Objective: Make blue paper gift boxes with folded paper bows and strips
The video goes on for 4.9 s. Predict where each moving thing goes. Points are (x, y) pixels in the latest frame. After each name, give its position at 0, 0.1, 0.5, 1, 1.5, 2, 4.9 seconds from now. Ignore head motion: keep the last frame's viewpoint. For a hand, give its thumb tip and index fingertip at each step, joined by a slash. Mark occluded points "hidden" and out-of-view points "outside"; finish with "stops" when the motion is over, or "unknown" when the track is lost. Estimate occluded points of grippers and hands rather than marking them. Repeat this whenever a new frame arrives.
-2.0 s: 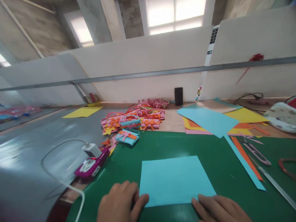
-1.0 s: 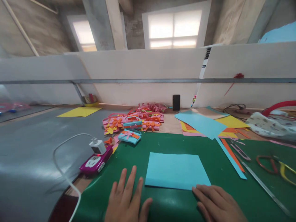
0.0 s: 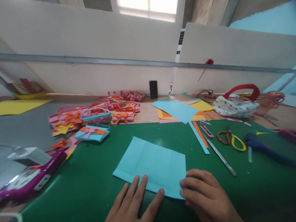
folded light blue paper sheet: (154, 166) (157, 161) (155, 156) (155, 156) (155, 155) (155, 155) (148, 161)
right hand: (187, 201)/(181, 193) (186, 191)/(179, 191) (178, 172)/(178, 180) (174, 169)/(176, 175) (174, 169)/(173, 174) (174, 170)/(175, 172) (167, 177)/(167, 184)

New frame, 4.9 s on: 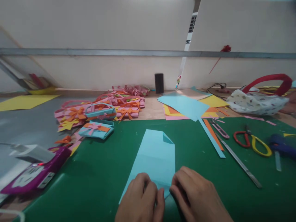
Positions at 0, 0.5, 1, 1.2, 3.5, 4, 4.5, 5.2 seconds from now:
folded light blue paper sheet: (154, 163) (154, 163) (154, 162) (153, 163) (152, 176) (152, 176) (152, 166) (136, 123)
right hand: (175, 184)/(176, 191) (176, 183)/(176, 189) (174, 181)/(176, 189) (174, 180)/(176, 188) (177, 212)/outside (193, 199)/(192, 193) (168, 179)/(165, 189) (161, 130)/(157, 133)

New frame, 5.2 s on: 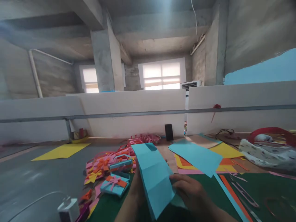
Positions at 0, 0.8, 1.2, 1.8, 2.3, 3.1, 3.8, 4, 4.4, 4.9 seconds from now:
folded light blue paper sheet: (155, 178) (175, 178) (181, 196) (184, 203) (179, 212) (178, 220) outside outside outside outside
left hand: (143, 156)/(162, 162) (176, 174)/(186, 176) (174, 189)/(174, 174) (164, 182)/(165, 178) (157, 180)/(156, 180) (160, 192)/(169, 170) (162, 198)/(169, 197) (162, 200)/(172, 195) (147, 216)/(156, 201) (173, 221)/(171, 199)
right hand: (176, 187)/(173, 191) (172, 202)/(173, 172) (186, 170)/(188, 173) (192, 174)/(191, 169) (195, 180)/(194, 182) (195, 184)/(192, 188) (185, 197)/(178, 194) (186, 196)/(182, 195) (197, 196)/(196, 199) (198, 197)/(195, 197)

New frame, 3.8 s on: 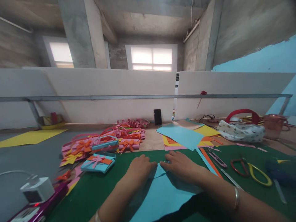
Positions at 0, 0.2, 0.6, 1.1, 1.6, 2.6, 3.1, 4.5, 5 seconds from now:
folded light blue paper sheet: (162, 191) (163, 191) (162, 190) (166, 189) (155, 171) (166, 177) (164, 175) (162, 174) (165, 177)
left hand: (148, 170)/(155, 169) (148, 171)/(157, 167) (132, 186)/(142, 173) (157, 185)/(156, 168) (165, 196)/(172, 199) (160, 188)/(157, 178) (150, 184)/(152, 174) (145, 196)/(136, 189) (128, 168)/(124, 171)
right hand: (170, 167)/(164, 166) (171, 166)/(167, 166) (180, 166)/(179, 168) (181, 166)/(179, 167) (175, 194)/(171, 181) (183, 184)/(183, 179) (182, 171)/(184, 176) (186, 183)/(188, 170) (197, 183)/(199, 170)

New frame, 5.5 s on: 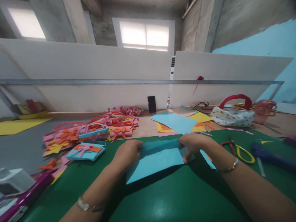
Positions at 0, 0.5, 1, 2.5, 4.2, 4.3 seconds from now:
folded light blue paper sheet: (158, 158) (154, 144) (163, 144) (166, 176) (171, 180) (171, 172)
right hand: (184, 162)/(183, 150) (161, 135)/(167, 131) (167, 130)/(168, 130) (168, 150)/(172, 152) (164, 161)/(162, 156) (165, 161)/(163, 155)

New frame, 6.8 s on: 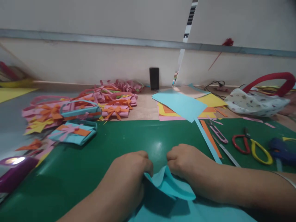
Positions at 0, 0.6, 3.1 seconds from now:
folded light blue paper sheet: (171, 200) (169, 200) (166, 179)
left hand: (139, 182)/(146, 187) (149, 185)/(151, 193) (153, 165)/(158, 150)
right hand: (174, 176)/(177, 178) (167, 172)/(178, 183) (165, 163)/(167, 159)

